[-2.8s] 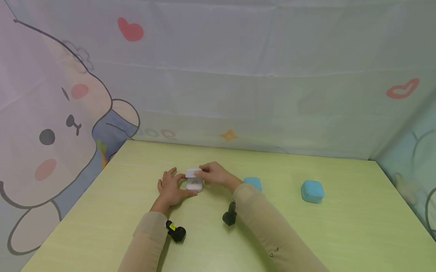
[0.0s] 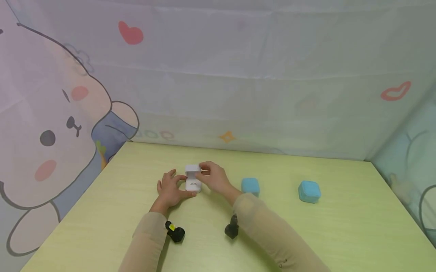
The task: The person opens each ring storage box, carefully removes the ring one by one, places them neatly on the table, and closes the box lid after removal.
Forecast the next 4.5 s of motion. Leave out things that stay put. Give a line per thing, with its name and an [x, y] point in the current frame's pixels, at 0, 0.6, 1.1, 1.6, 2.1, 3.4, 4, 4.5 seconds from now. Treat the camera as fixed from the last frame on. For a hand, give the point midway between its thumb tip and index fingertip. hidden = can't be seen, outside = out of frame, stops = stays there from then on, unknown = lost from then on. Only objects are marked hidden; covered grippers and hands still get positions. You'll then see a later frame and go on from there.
right hand: [197, 168] [197, 175] [195, 179] stops

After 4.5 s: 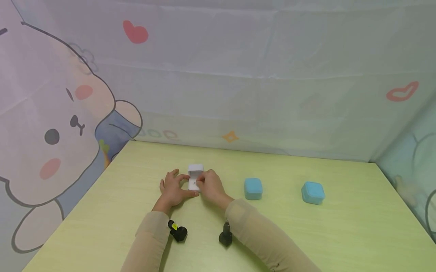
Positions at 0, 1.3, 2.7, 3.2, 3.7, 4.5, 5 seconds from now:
small silver ring: [196, 183] [197, 182] [199, 186] [199, 188] [197, 190] [196, 197] [195, 202]
right hand: [198, 180] [198, 179] [201, 183] [200, 183] [199, 186] [198, 192] [197, 196]

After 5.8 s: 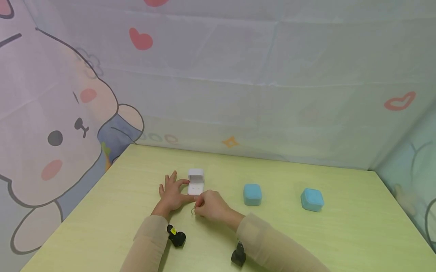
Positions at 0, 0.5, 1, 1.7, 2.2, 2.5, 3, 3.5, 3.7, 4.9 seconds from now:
small silver ring: [193, 211] [194, 215] [194, 216] [194, 217] [194, 218] stops
right hand: [197, 206] [196, 209] [196, 212] [195, 211] [195, 213] stops

